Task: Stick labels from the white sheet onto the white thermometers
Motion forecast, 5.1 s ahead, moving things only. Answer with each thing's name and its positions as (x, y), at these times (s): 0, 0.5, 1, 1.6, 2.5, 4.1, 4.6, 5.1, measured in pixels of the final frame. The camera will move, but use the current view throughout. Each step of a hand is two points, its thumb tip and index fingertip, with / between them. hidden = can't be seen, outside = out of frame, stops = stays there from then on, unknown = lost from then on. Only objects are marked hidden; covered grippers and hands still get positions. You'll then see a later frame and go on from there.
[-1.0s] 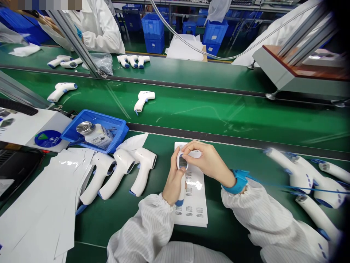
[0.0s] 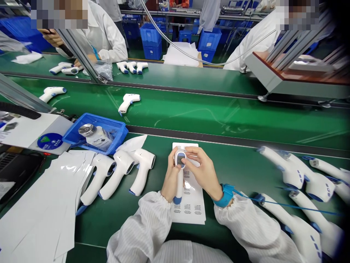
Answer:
white and blue thermometer: (179, 174) (178, 174) (180, 136) (134, 106) stops
white and blue thermometer: (284, 167) (284, 167) (284, 167) (308, 172) (180, 182) hidden (180, 184) (183, 175)
small printed label: hidden hidden hidden hidden hidden hidden (201, 217) (185, 170)
left hand: (180, 163)/(175, 148) (179, 163)/(174, 148) (184, 142)/(171, 132) (181, 158)/(183, 156) (190, 169)/(173, 151) unknown
right hand: (184, 160)/(183, 151) (187, 161)/(182, 152) (180, 141)/(178, 130) (269, 154)/(263, 148) (191, 178)/(188, 171) (194, 201)/(202, 206) (204, 222)/(207, 220) (189, 173)/(188, 176)

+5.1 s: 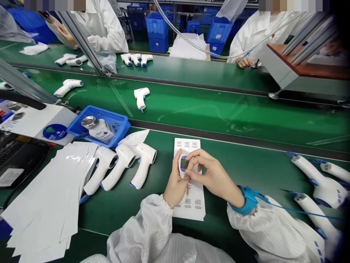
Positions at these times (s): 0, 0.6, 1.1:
right hand: (190, 170)/(189, 173) (189, 158)/(190, 161) (188, 158)/(189, 161)

